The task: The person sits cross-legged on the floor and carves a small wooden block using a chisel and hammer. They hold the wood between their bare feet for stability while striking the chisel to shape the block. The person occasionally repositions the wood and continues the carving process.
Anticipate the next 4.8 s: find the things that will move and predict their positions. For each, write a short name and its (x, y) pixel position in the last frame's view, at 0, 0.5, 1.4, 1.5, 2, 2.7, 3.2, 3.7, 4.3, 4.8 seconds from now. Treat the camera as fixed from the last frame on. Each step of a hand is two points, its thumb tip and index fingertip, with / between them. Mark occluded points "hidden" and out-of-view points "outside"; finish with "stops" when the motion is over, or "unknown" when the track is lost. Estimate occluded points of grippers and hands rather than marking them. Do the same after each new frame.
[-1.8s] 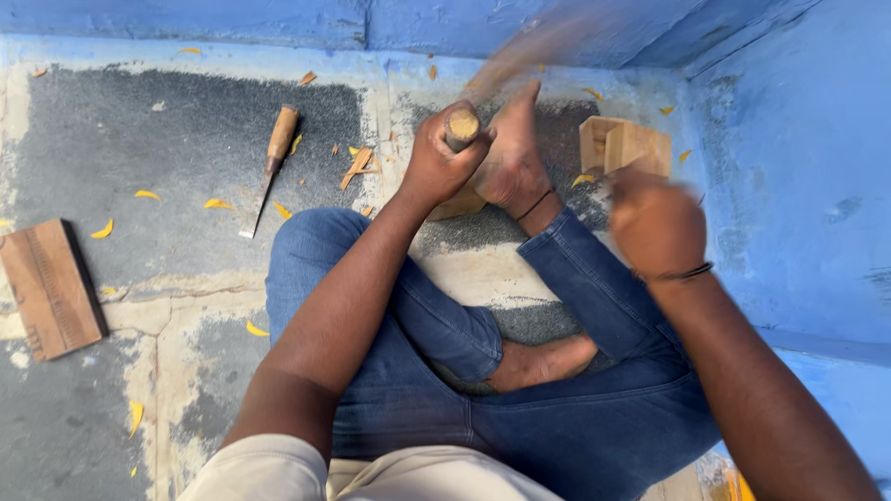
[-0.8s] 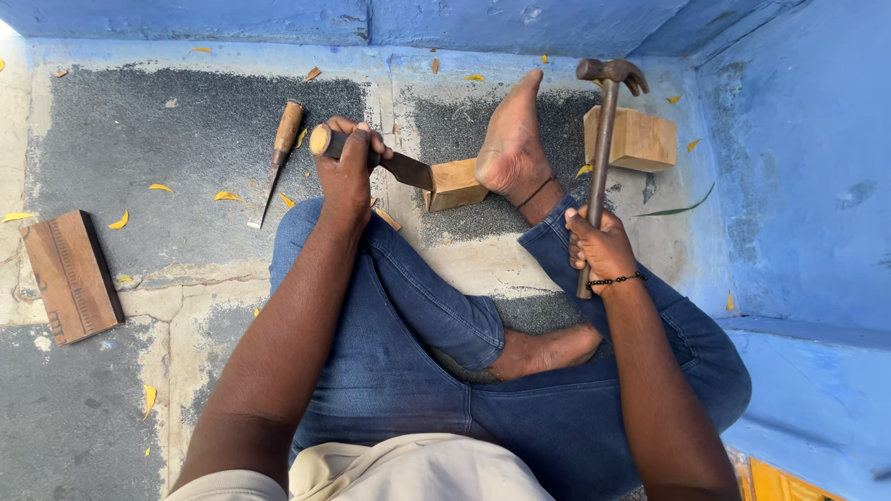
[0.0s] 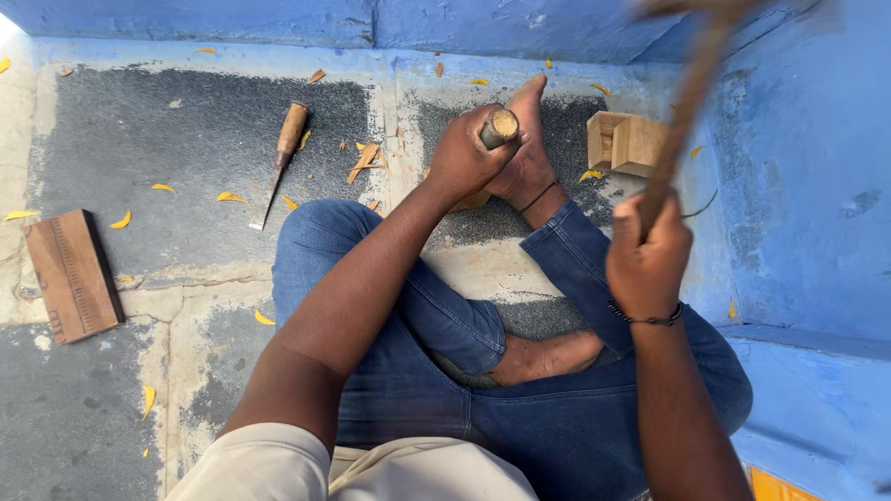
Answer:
claw hammer: (682, 118) (590, 165) (569, 167) (571, 169) (574, 162) (576, 158) (594, 172) (634, 213) (601, 230) (570, 237)
wide chisel with grey handle: (490, 138) (373, 150) (412, 136) (385, 140) (384, 137) (487, 141) (486, 143) (475, 153) (468, 164) (467, 168)
left hand: (525, 139)/(507, 132) (360, 116)/(356, 123) (438, 113)/(429, 119) (386, 107)/(384, 116) (386, 107)/(377, 108) (518, 147)/(501, 140) (513, 154)/(516, 140) (516, 153)/(510, 135) (513, 177)/(511, 150) (515, 176)/(512, 156)
right hand: (622, 198)/(630, 207) (583, 232)/(584, 242) (581, 239)/(587, 237) (577, 241)/(579, 244) (575, 238)/(568, 232) (591, 238)/(611, 221) (591, 258)/(598, 248) (604, 276)/(599, 276) (569, 286)/(566, 291) (540, 295)/(541, 301)

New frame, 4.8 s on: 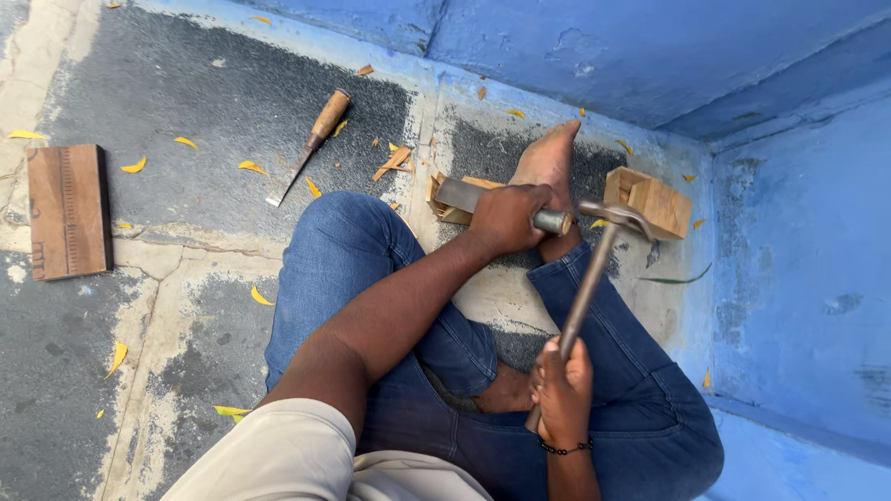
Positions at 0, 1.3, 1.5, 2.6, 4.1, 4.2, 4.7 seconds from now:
claw hammer: (586, 292) (574, 312) (575, 313) (863, 380) (880, 300) (871, 295) (877, 286)
wide chisel with grey handle: (501, 207) (517, 163) (506, 154) (516, 150) (507, 157) (508, 156) (516, 169)
left hand: (545, 225)/(546, 207) (559, 171)/(531, 168) (553, 160)/(523, 161) (555, 158)/(528, 157) (544, 168)/(518, 164) (546, 165)/(520, 161) (547, 177)/(528, 169)
right hand: (549, 341)/(547, 347) (543, 348)/(543, 351) (545, 349)/(541, 351) (829, 366)/(784, 361) outside/(872, 321) (804, 263)/(803, 268) (784, 273)/(789, 289)

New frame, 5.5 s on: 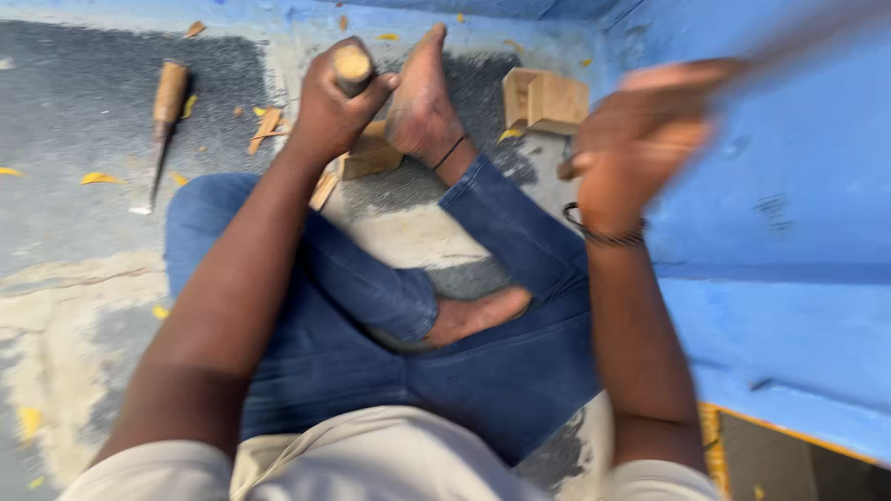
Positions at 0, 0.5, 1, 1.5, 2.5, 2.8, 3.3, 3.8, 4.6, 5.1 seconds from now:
claw hammer: (759, 67) (529, 124) (524, 123) (532, 126) (498, 151) (490, 142) (457, 142) (485, 145) (489, 146) (481, 145)
wide chisel with grey handle: (351, 81) (349, 90) (312, 121) (273, 127) (299, 109) (370, 124) (463, 222) (488, 232) (494, 225) (490, 225)
small light wooden block: (370, 153) (370, 153) (370, 153) (370, 153) (370, 153) (370, 153) (370, 153) (370, 138) (395, 156) (403, 179)
left hand: (394, 80)/(367, 85) (390, 86)/(363, 91) (339, 100)/(316, 108) (248, 96)/(245, 108) (320, 91)/(306, 93) (401, 118)/(384, 130) (480, 209)/(458, 187) (360, 155)/(343, 120) (366, 185)/(371, 142) (379, 188)/(367, 149)
right hand: (632, 90)/(637, 94) (507, 191)/(519, 203) (510, 195)/(521, 204) (516, 187)/(520, 197) (497, 196)/(499, 211) (486, 203)/(486, 208) (475, 207)/(454, 187) (492, 197)/(471, 191) (500, 196)/(475, 191) (491, 200)/(469, 189)

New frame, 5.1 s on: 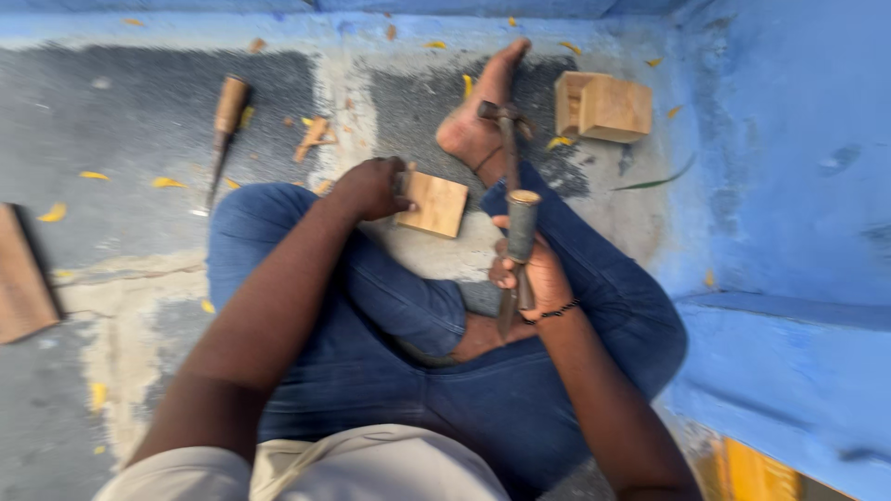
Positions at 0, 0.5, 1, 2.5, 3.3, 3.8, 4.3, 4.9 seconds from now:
claw hammer: (512, 178) (505, 177) (510, 177) (510, 195) (489, 220) (529, 189) (571, 228) (543, 239)
wide chisel with grey handle: (515, 262) (506, 263) (508, 259) (503, 277) (490, 343) (481, 294) (381, 95) (330, 151)
small light wooden block: (433, 203) (426, 205) (416, 160) (412, 165) (408, 162) stops
left hand: (409, 210)/(401, 169) (417, 228)/(400, 180) (390, 173)/(387, 142) (396, 185)/(385, 148) (390, 189)/(392, 130) (498, 328)/(508, 259) (419, 120)/(400, 93) (377, 167)/(379, 148)
right hand: (518, 237)/(497, 222) (505, 236)/(488, 221) (509, 236)/(494, 220) (505, 253)/(491, 238) (495, 320)/(471, 278) (500, 269)/(504, 240) (527, 281)/(526, 267) (523, 295)/(516, 280)

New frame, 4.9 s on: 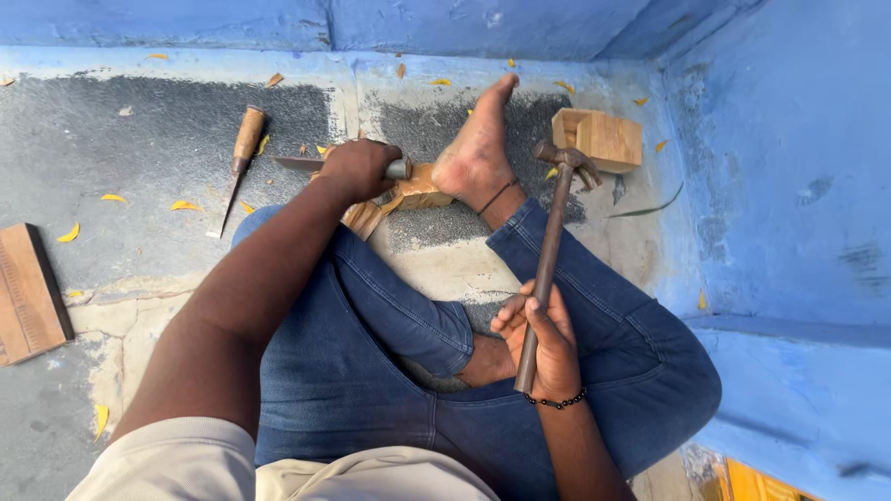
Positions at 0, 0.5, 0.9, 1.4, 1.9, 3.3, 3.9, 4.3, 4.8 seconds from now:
claw hammer: (550, 248) (534, 243) (513, 251) (511, 250) (514, 251) (520, 248) (487, 142) (768, 171) (672, 89)
wide chisel with grey handle: (345, 167) (383, 125) (390, 105) (373, 104) (392, 119) (389, 106) (398, 108) (406, 106) (410, 108)
left hand: (389, 183)/(391, 166) (404, 136)/(387, 105) (427, 84)/(398, 96) (401, 97)/(386, 89) (436, 109)/(410, 118) (426, 90)/(405, 106) (431, 98)/(415, 97) (441, 95)/(419, 101) (443, 97)/(422, 103)
right hand: (532, 301)/(524, 287) (519, 296)/(512, 283) (506, 301)/(496, 287) (502, 300)/(493, 285) (501, 300)/(495, 284) (503, 301)/(501, 286) (536, 217)/(547, 192) (684, 187)/(718, 160) (617, 180)/(630, 194)

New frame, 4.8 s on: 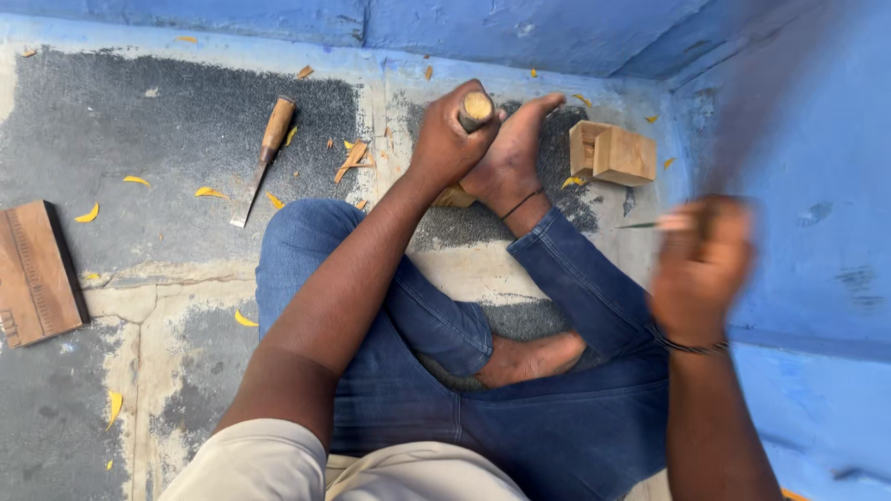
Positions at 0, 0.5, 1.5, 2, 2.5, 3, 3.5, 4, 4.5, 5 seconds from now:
claw hammer: (745, 125) (568, 144) (531, 155) (607, 153) (572, 185) (564, 178) (593, 140) (617, 133) (618, 129) (509, 160)
wide chisel with grey handle: (469, 120) (468, 118) (460, 123) (401, 143) (407, 120) (413, 127) (443, 102) (448, 124) (439, 135) (385, 153)
left hand: (503, 111)/(481, 115) (498, 115)/(488, 102) (494, 120)/(480, 121) (427, 122)/(419, 129) (429, 81)/(416, 100) (445, 97)/(433, 122) (476, 86)/(460, 95) (486, 117)/(461, 117) (479, 132)/(460, 135) (391, 128)/(394, 133)
right hand: (683, 205)/(692, 219) (604, 230)/(626, 224) (576, 219)/(594, 212) (580, 233)/(584, 245) (557, 239)/(560, 248) (552, 238)/(556, 245) (580, 224)/(576, 233) (611, 223)/(627, 229) (606, 235)/(622, 236) (544, 243)/(560, 239)

